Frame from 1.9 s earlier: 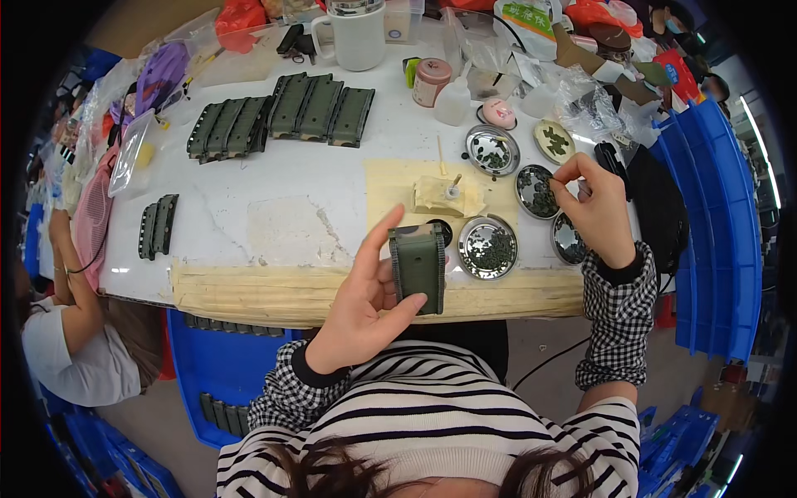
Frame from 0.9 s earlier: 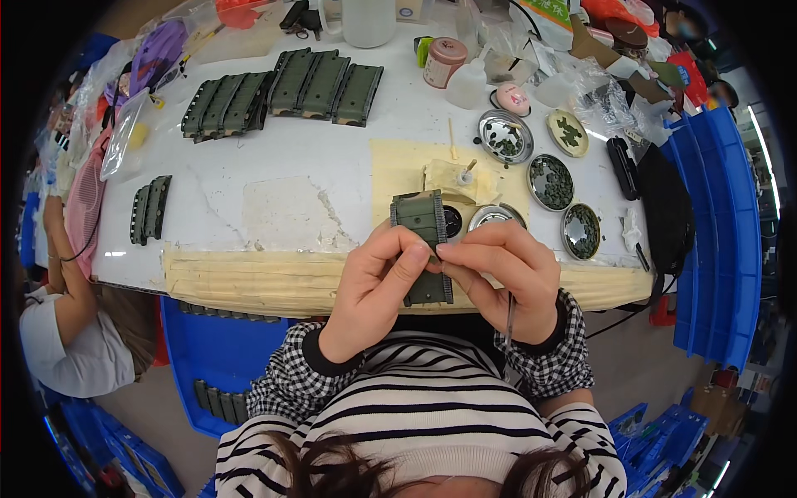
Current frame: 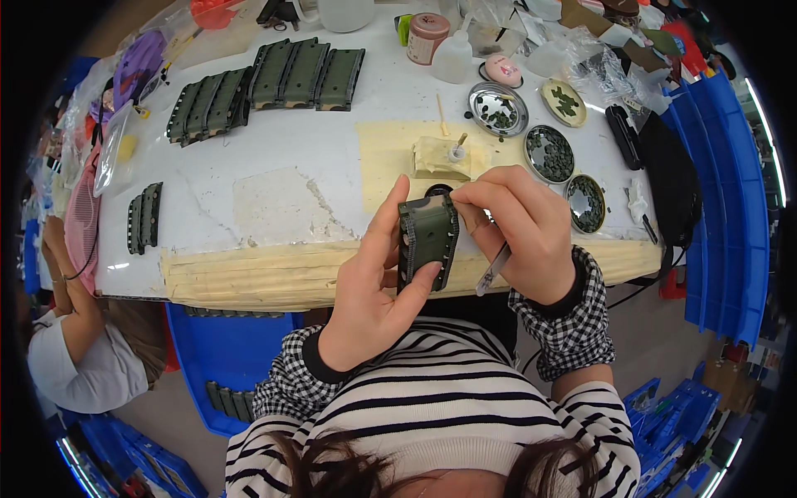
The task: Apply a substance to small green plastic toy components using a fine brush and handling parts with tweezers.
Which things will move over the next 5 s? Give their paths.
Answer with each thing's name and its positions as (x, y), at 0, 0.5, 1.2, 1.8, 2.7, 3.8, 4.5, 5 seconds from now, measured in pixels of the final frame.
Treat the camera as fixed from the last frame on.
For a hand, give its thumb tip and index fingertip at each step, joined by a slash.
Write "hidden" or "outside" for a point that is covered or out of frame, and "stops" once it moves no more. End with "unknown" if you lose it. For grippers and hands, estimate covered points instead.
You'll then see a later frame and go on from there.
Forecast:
green toy tank hull: (427, 240) (427, 247) (418, 246) (419, 258) (393, 233) (422, 271) (405, 248) (400, 271)
metal tweezers: (496, 265) (491, 289) (597, 207) (573, 226) (508, 273) (481, 309) (537, 253) (576, 208)
left hand: (431, 265)/(395, 177) (431, 275)/(401, 190) (428, 264)/(405, 186) (417, 263)/(431, 237) (428, 275)/(418, 265) (429, 280)/(418, 204) (410, 255)/(398, 190) (382, 235)/(425, 205)
right hand: (469, 212)/(468, 193) (478, 237)/(463, 202) (592, 207)/(587, 189) (596, 206)/(598, 194) (446, 272)/(440, 260) (449, 248)/(441, 228) (497, 190)/(493, 150) (516, 147)/(517, 135)

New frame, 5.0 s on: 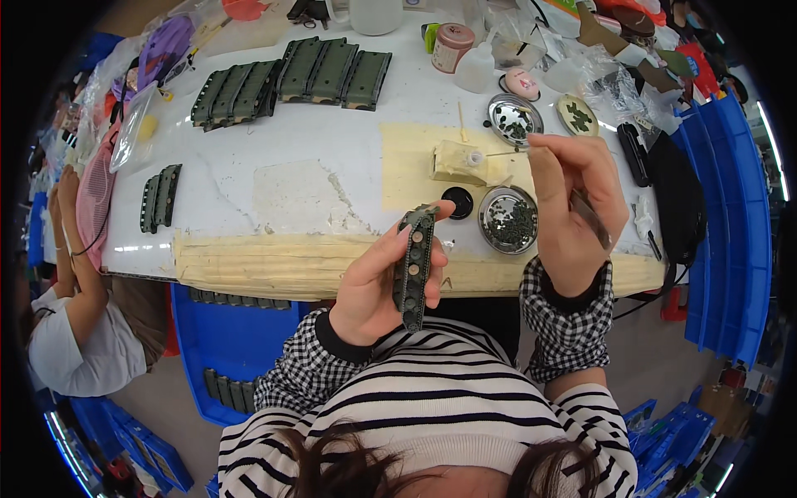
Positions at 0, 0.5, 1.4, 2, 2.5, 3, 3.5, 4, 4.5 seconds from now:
green toy tank hull: (415, 266) (421, 272) (413, 250) (413, 256) (417, 247) (420, 245) (419, 248) (423, 250) (433, 260)
metal tweezers: (585, 214) (549, 228) (545, 237) (531, 235) (503, 192) (520, 291) (506, 309) (548, 309) (529, 263)
left hand: (401, 230)/(442, 205) (404, 231)/(451, 213) (430, 259)/(433, 202) (437, 265)/(442, 209) (380, 225)/(418, 190) (389, 259)/(400, 195) (392, 271)/(410, 208) (384, 263)/(404, 197) (399, 267)/(421, 204)
right hand: (533, 154)/(535, 143) (494, 189)/(483, 182) (491, 186)/(484, 178) (473, 194)/(469, 190) (483, 158)/(487, 144) (467, 239)/(466, 212) (467, 253)/(464, 218) (483, 266)/(492, 228) (478, 290)/(487, 228)

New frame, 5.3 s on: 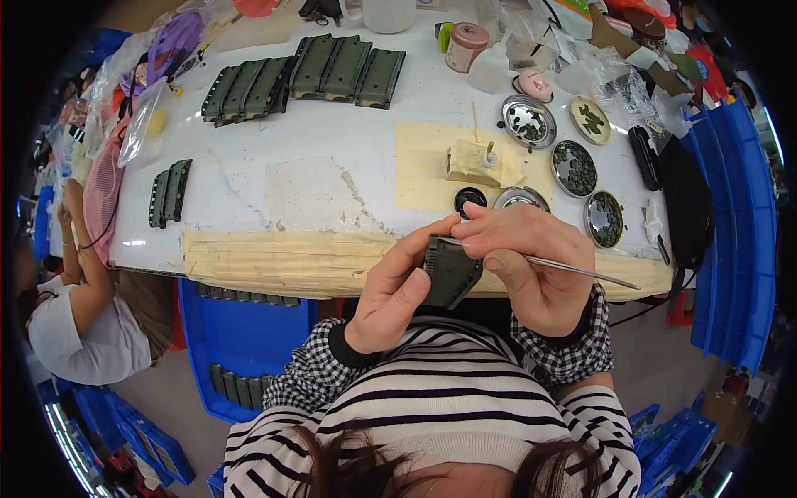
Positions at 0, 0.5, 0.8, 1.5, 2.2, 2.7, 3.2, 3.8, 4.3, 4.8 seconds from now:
green toy tank hull: (450, 271) (303, 180) (276, 187) stops
green toy tank hull: (178, 189) (178, 189) (176, 184) (181, 187) (438, 235) (443, 244) (477, 256) (457, 248) stops
metal tweezers: (542, 261) (569, 237) (656, 228) (576, 223) (573, 215) (574, 214) (557, 274) (544, 262) (540, 263) (536, 263)
left hand: (422, 275)/(446, 217) (317, 188)/(285, 143) (184, 177)/(163, 176) (178, 194)/(165, 165) (413, 229)/(396, 166) (414, 232)/(432, 240) (458, 228)/(476, 245) (436, 221)/(465, 233) (434, 218)/(468, 229) (433, 218)/(467, 226)
right hand: (472, 260)/(471, 236) (558, 228)/(532, 217) (638, 212)/(627, 207) (543, 213)/(545, 206) (540, 205)/(538, 199) (545, 206)/(542, 204) (491, 274)/(494, 245) (487, 265)/(482, 235) (484, 261)/(480, 231) (482, 257)/(478, 229)

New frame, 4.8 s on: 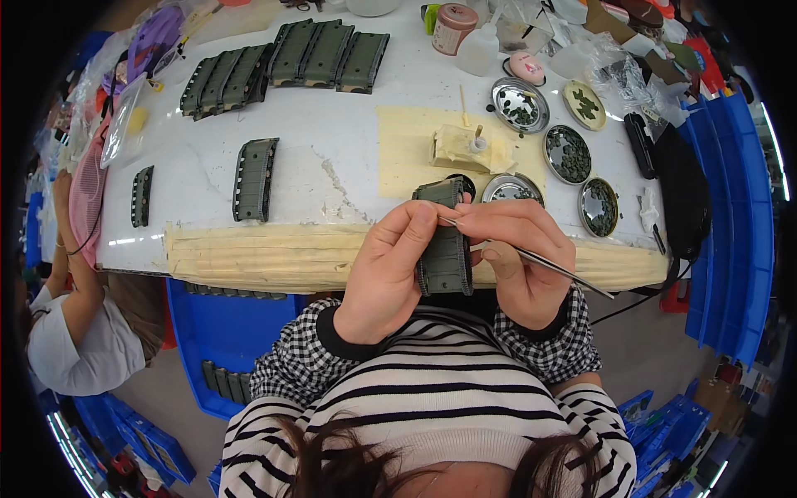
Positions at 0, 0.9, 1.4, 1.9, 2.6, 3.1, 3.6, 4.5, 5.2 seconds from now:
green toy tank hull: (445, 240) (439, 237) (415, 230) (434, 247) (415, 230) (382, 216) (402, 232) (406, 231) (387, 224)
metal tweezers: (529, 255) (528, 247) (544, 222) (532, 246) (550, 223) (523, 206) (548, 231) (565, 234) (563, 234)
left hand: (418, 207)/(455, 215) (416, 204)/(455, 212) (402, 204)/(440, 215) (424, 209)/(444, 243) (410, 213)/(413, 175) (398, 214)/(391, 174) (421, 240)/(410, 186) (373, 199)/(419, 184) (389, 225)/(395, 183)
right hand: (472, 249)/(466, 219) (478, 238)/(467, 217) (517, 209)/(492, 207) (482, 234)/(466, 224) (516, 207)/(492, 205) (476, 196)/(473, 190) (508, 216)/(487, 207) (539, 221)/(511, 212) (542, 224)/(511, 215)

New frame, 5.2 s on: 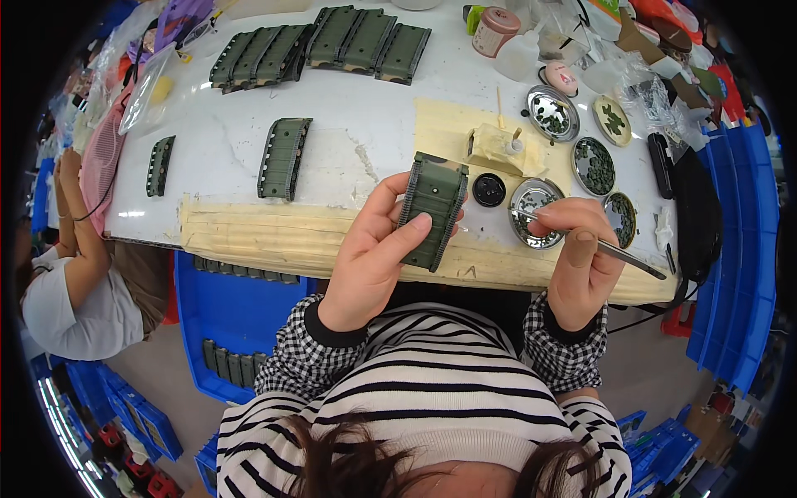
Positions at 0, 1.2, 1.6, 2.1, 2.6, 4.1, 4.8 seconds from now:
green toy tank hull: (283, 158) (283, 158) (286, 156) (208, 159) (211, 170) stops
green toy tank hull: (430, 212) (232, 154) (259, 149) (189, 160) (188, 182) stops
green toy tank hull: (403, 54) (403, 54) (403, 54) (403, 54) hidden (426, 209) (421, 207)
metal tweezers: (592, 240) hidden (605, 244) (604, 246) (617, 259) (555, 275) (548, 285)
left hand: (422, 216)/(430, 174) (247, 154)/(218, 144) (306, 168)/(246, 123) (225, 159)/(180, 131) (425, 47)/(405, 39) (428, 203)/(395, 159) (430, 201)/(390, 150)

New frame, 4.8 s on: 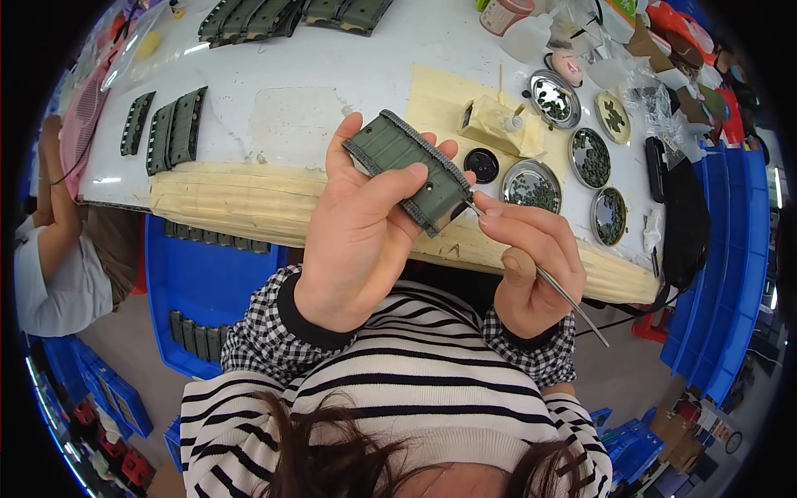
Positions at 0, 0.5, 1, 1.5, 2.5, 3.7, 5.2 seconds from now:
green toy tank hull: (408, 173) (408, 177) (419, 182) (412, 183) (401, 94) (434, 192) (465, 220)
metal tweezers: (540, 271) (527, 282) (530, 301) (526, 298) (601, 271) (585, 209) (561, 260)
left hand: (418, 168)/(378, 112) (414, 177)/(380, 121) (415, 175)/(397, 123) (406, 177)/(391, 129) (318, 54)/(379, 84) (430, 152)/(446, 167) (450, 175)/(478, 201)
right hand: (484, 247)/(486, 218) (473, 256)/(475, 226) (470, 285)/(478, 240) (473, 271)/(471, 241) (589, 257)/(562, 219) (553, 188)/(549, 183) (506, 237)/(505, 206)

